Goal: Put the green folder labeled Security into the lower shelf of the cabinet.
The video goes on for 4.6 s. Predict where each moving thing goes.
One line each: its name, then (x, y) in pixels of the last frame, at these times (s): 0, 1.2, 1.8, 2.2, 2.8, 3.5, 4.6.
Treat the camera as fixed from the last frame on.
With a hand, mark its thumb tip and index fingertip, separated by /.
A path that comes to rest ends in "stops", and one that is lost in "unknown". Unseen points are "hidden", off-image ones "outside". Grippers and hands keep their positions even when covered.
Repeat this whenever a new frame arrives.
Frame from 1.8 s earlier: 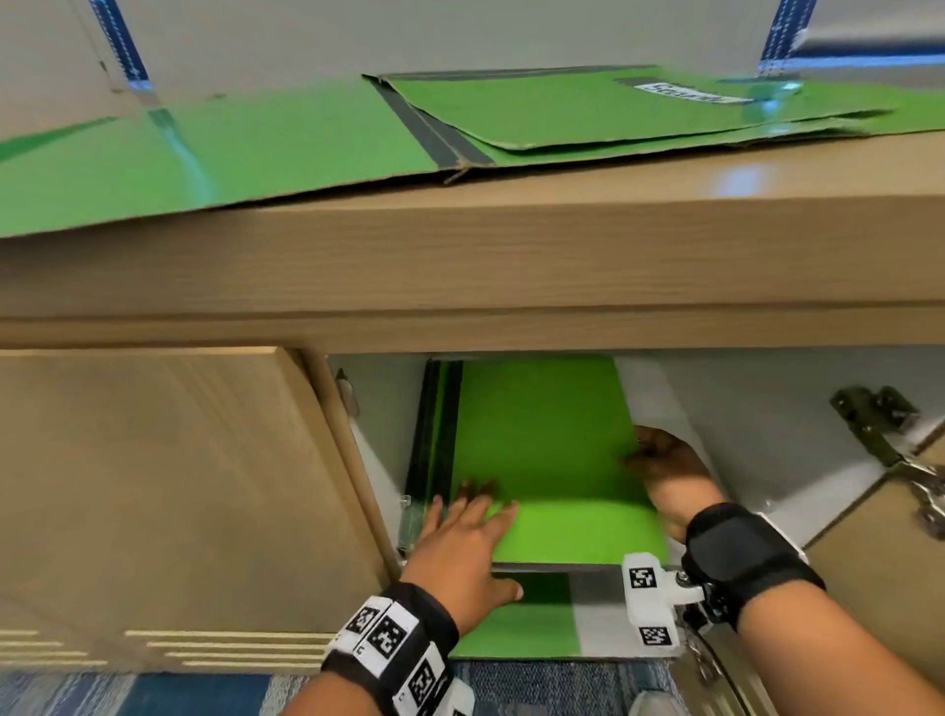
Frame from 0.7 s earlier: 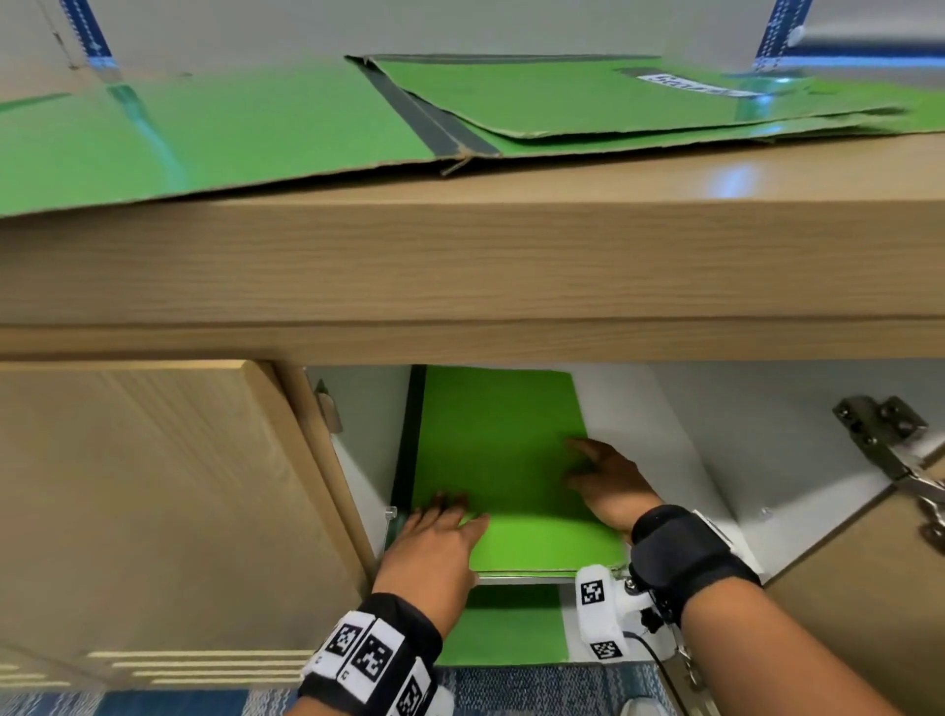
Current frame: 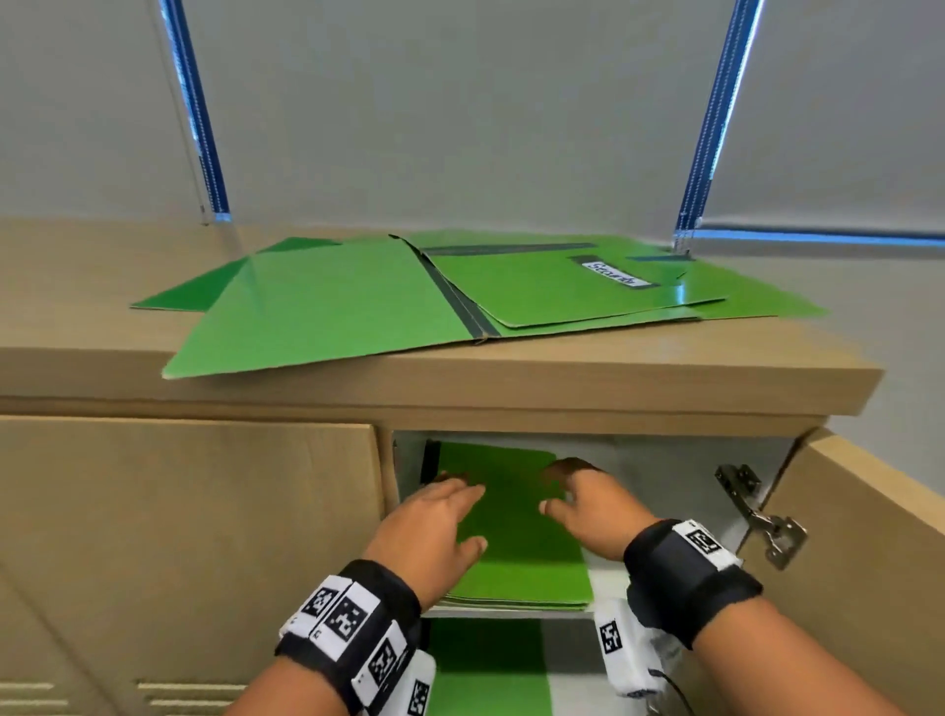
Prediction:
green folder labeled Security: (569, 285) (571, 268) (664, 157) (666, 72) (578, 388) (529, 514) (499, 519)
left hand: (490, 531)/(490, 473) (572, 270)/(545, 290) (491, 68)/(462, 48) (434, 6)/(457, 52) (424, 443)/(438, 458) (432, 535)/(438, 556) (490, 610)/(499, 548)
right hand: (543, 502)/(541, 472) (641, 255)/(618, 339) (708, 252)/(686, 197) (776, 198)/(788, 123) (671, 454)/(664, 418) (591, 540)/(585, 522) (560, 528)/(564, 507)

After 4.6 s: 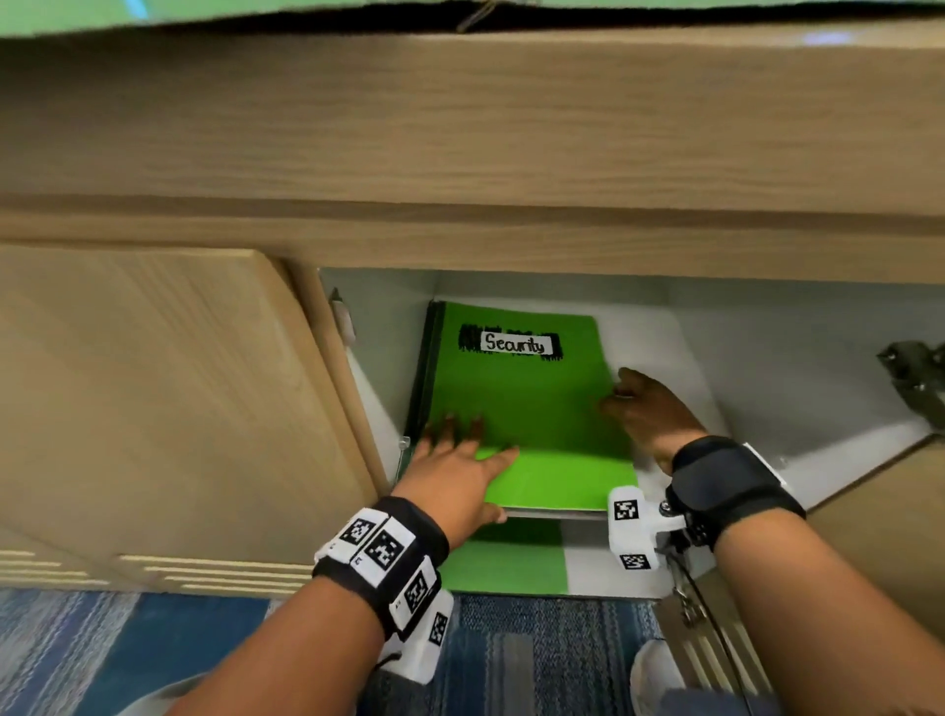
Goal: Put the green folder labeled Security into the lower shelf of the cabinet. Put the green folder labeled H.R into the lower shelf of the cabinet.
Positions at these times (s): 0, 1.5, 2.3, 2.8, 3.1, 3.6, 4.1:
green folder labeled Security: (520, 404) (514, 385) stops
green folder labeled H.R: (222, 9) (433, 54) outside outside outside (608, 0) (539, 421)
left hand: (505, 511)/(519, 438) (502, 13)/outside unknown
right hand: (599, 414)/(605, 386) (878, 52)/(782, 108) outside unknown

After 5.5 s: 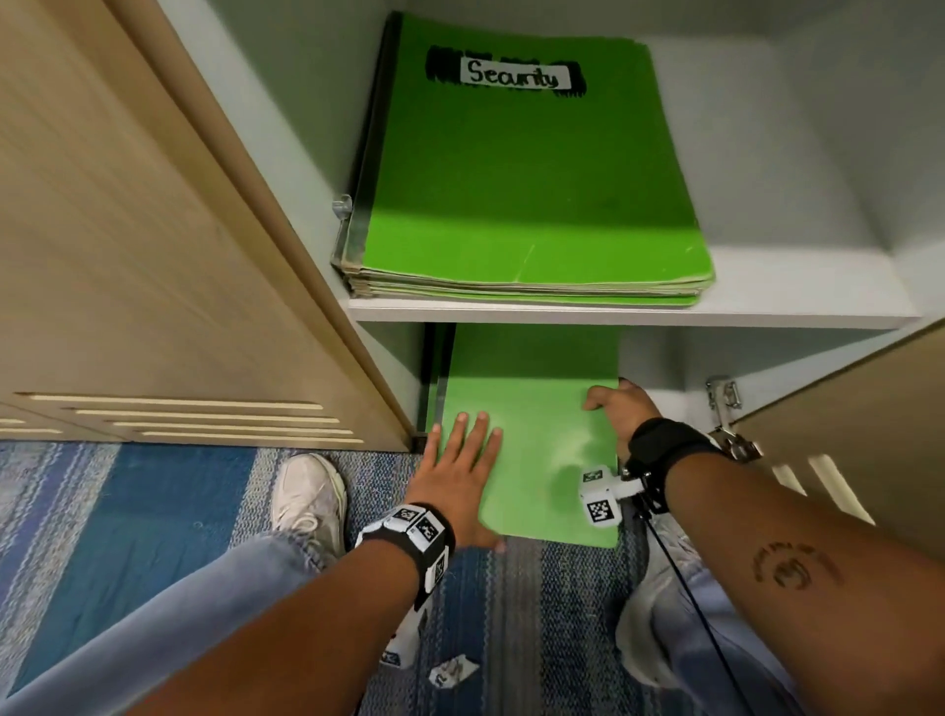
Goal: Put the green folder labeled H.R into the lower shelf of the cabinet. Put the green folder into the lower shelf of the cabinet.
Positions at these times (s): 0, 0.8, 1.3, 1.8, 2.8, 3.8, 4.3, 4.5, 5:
green folder labeled H.R: (532, 421) (505, 381) (503, 377) (509, 374) (511, 415) stops
left hand: (506, 541)/(495, 429) (470, 448)/(486, 386) (465, 437)/(485, 383) (490, 430)/(499, 360) unknown
right hand: (588, 403)/(600, 388) (547, 404)/(564, 347) (539, 450)/(540, 380) (534, 423)/(543, 365) unknown

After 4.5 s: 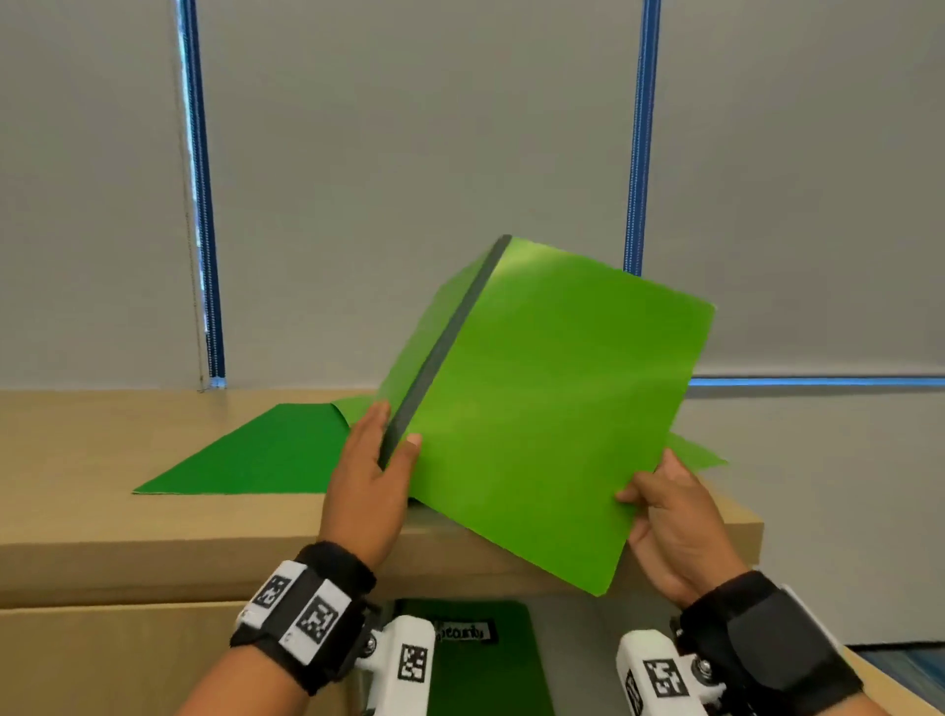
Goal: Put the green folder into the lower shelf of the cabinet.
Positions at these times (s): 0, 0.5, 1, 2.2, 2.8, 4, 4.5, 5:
plain green folder with grey spine: (543, 406) (550, 432) (469, 439) (491, 715) (474, 692) (452, 685) outside outside
left hand: (420, 437)/(396, 397) (415, 560)/(418, 512) (359, 553)/(365, 491) outside outside outside (461, 694)/(464, 644) (477, 531)/(445, 474)
right hand: (620, 500)/(609, 434) (610, 533)/(621, 467) (606, 545)/(618, 459) outside/(564, 700) (545, 686)/(547, 658) outside/(526, 688) (467, 666)/(462, 639) (523, 524)/(512, 534)

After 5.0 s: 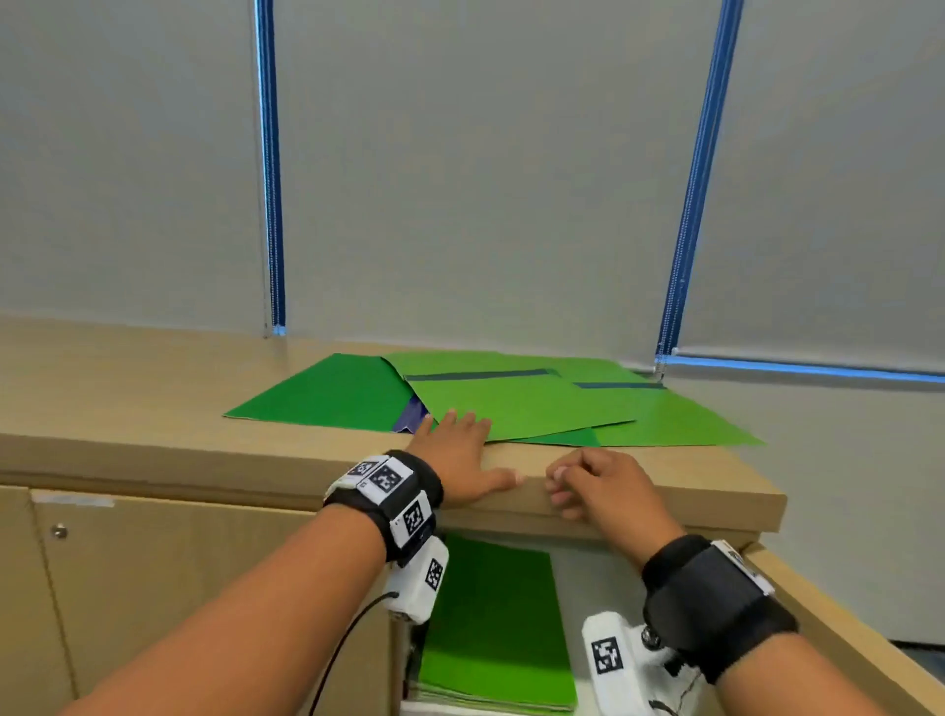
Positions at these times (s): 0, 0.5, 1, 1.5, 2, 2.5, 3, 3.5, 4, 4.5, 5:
plain green folder with grey spine: (499, 393) (497, 398) (582, 342) (561, 334) (521, 617) (534, 673) (504, 620) (500, 614) (496, 618) (505, 616) (505, 616)
left hand: (517, 474)/(490, 425) (521, 451)/(511, 452) (459, 304)/(424, 284) (402, 304)/(428, 294) (418, 614)/(417, 589) (459, 664)/(448, 622) (466, 695)/(492, 650) (460, 680)/(486, 659) (495, 684)/(486, 618) (499, 543)/(496, 530) (441, 491)/(455, 432)
right hand: (560, 472)/(549, 479) (556, 421)/(550, 431) (625, 389)/(611, 347) (661, 398)/(667, 338) (611, 657)/(589, 604) (597, 686)/(591, 651) (562, 628)/(561, 602) (525, 630)/(540, 612) (531, 615)/(535, 590) (518, 571)/(513, 554) (552, 518)/(541, 505)

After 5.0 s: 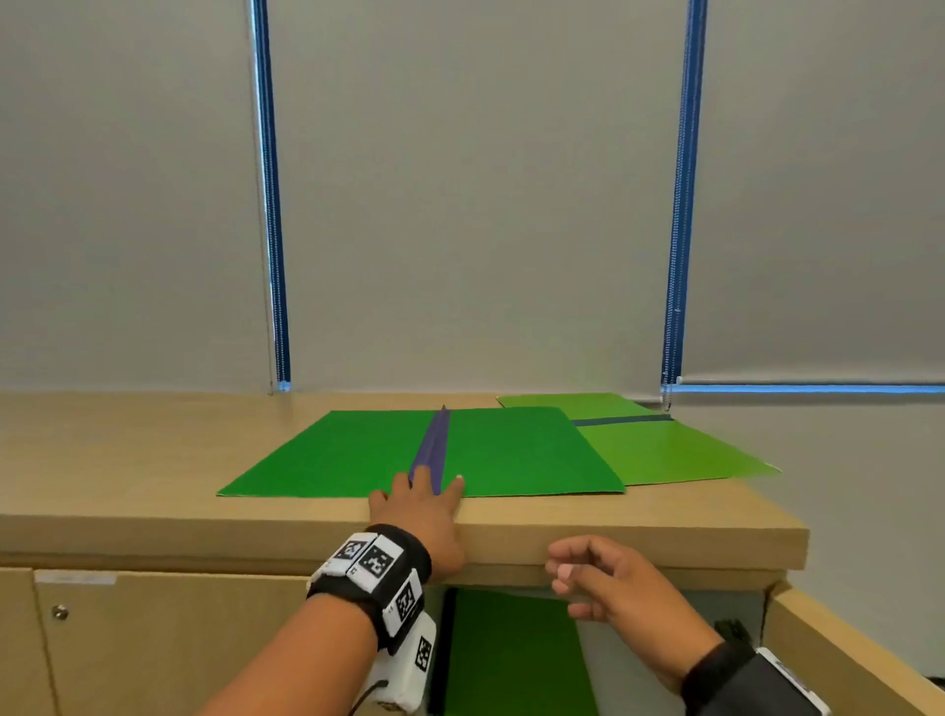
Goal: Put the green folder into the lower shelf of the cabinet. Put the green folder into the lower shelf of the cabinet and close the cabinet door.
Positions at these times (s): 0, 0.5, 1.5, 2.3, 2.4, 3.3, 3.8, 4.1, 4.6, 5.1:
dark green folder with purple spine: (433, 450) (440, 466) (475, 260) outside outside outside outside outside outside outside
left hand: (446, 546)/(458, 481) (411, 524)/(450, 483) (362, 359)/(361, 331) outside outside outside outside outside outside outside
right hand: (561, 570)/(549, 556) (614, 493)/(603, 502) (601, 416)/(582, 365) outside outside outside outside outside outside outside

